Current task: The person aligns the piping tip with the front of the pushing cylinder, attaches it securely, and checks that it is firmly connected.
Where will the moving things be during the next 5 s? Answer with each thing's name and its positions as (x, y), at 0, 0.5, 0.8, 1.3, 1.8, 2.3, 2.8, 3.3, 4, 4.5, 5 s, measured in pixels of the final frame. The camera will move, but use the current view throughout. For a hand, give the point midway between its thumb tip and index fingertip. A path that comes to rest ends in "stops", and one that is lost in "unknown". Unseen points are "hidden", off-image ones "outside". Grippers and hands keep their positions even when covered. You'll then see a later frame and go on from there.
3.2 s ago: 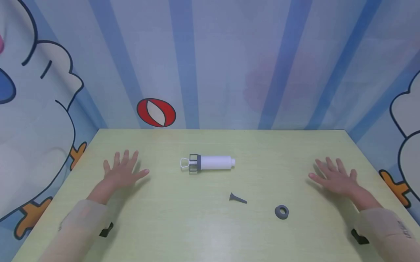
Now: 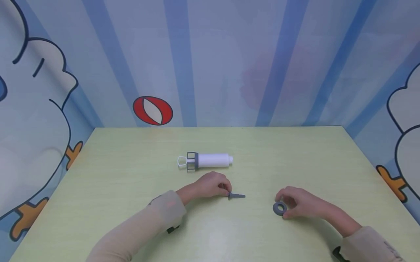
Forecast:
gray piping tip: (236, 196) (234, 190) (231, 188) (231, 186) (237, 186) (240, 187) (245, 187) (245, 188) (245, 191) (249, 191) (251, 191)
gray coupler ring: (280, 208) (279, 208) (275, 199) (265, 187) (254, 185) (244, 186) (239, 189) (237, 189) (237, 191) (241, 190) (243, 190)
left hand: (227, 189) (226, 184) (223, 183) (222, 182) (226, 183) (230, 183) (232, 184) (231, 184) (229, 186) (220, 171) (221, 158)
right hand: (274, 203) (273, 203) (270, 193) (260, 184) (249, 180) (241, 181) (236, 185) (235, 186) (234, 188) (239, 188) (241, 188)

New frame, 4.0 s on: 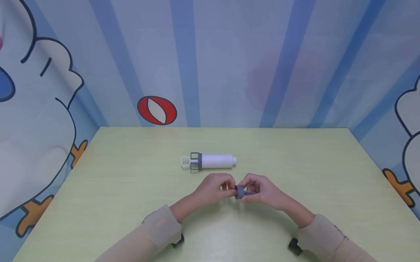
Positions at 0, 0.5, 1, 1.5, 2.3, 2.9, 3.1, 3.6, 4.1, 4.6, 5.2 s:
white piping cylinder with plunger: (213, 162) (213, 162) (213, 162) (213, 162) (217, 175) (219, 181) stops
gray piping tip: (248, 193) (252, 193) (255, 193) (257, 192) (260, 182) (255, 182) (254, 182) (254, 182) (254, 181) (253, 181) (252, 179)
gray coupler ring: (240, 192) (245, 192) (247, 192) (249, 191) (253, 182) (247, 181) (246, 182) (246, 182) (247, 181) (245, 181) (243, 179)
left hand: (232, 187) (223, 172) (225, 159) (222, 160) (225, 173) (228, 179) stops
right hand: (238, 189) (242, 190) (244, 189) (247, 188) (250, 179) (244, 179) (243, 180) (243, 177) stops

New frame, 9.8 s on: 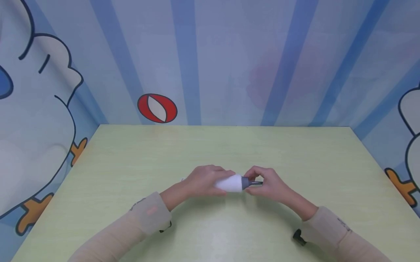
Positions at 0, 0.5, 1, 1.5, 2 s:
white piping cylinder with plunger: (220, 183) (227, 171) (235, 163) (237, 161) (237, 160)
gray piping tip: (253, 183) (259, 171) (264, 163) stops
gray coupler ring: (245, 183) (251, 171) (257, 163) stops
left hand: (228, 181) (233, 170) (239, 163) (232, 158) (229, 155)
right hand: (242, 181) (247, 169) (252, 162) stops

